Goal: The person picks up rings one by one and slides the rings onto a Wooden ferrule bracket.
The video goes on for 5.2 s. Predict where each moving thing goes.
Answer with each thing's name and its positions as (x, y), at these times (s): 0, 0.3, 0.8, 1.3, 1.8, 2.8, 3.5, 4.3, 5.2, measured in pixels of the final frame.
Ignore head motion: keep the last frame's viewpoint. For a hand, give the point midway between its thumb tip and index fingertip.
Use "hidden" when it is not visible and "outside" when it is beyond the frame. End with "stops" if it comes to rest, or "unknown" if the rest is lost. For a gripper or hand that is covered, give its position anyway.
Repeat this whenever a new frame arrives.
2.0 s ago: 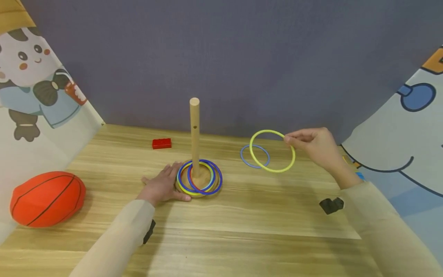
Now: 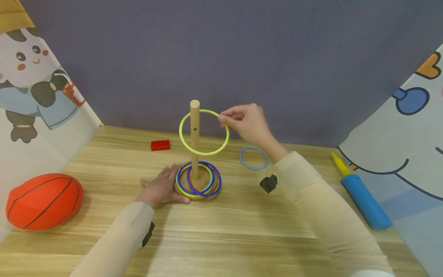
yellow-green plastic ring: (204, 132) (202, 142) (202, 159) (200, 174) (199, 179) stops
right hand: (221, 118) (218, 130) (217, 148) (215, 162) (213, 168) (226, 164) (249, 159) (267, 158) (269, 160)

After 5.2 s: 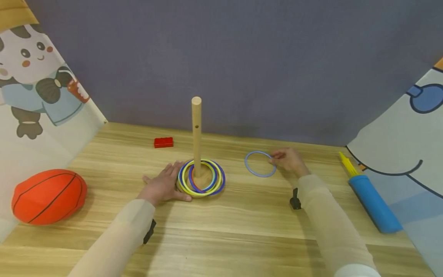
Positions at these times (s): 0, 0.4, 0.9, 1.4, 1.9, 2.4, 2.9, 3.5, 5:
light blue plastic ring: (260, 164) (268, 171) (268, 173) (268, 172) (268, 169) (266, 159) (256, 139) (221, 119) (201, 159)
right hand: (273, 159) (273, 160) (272, 161) (275, 160) (278, 156) (279, 145) (271, 122) (238, 96) (214, 143)

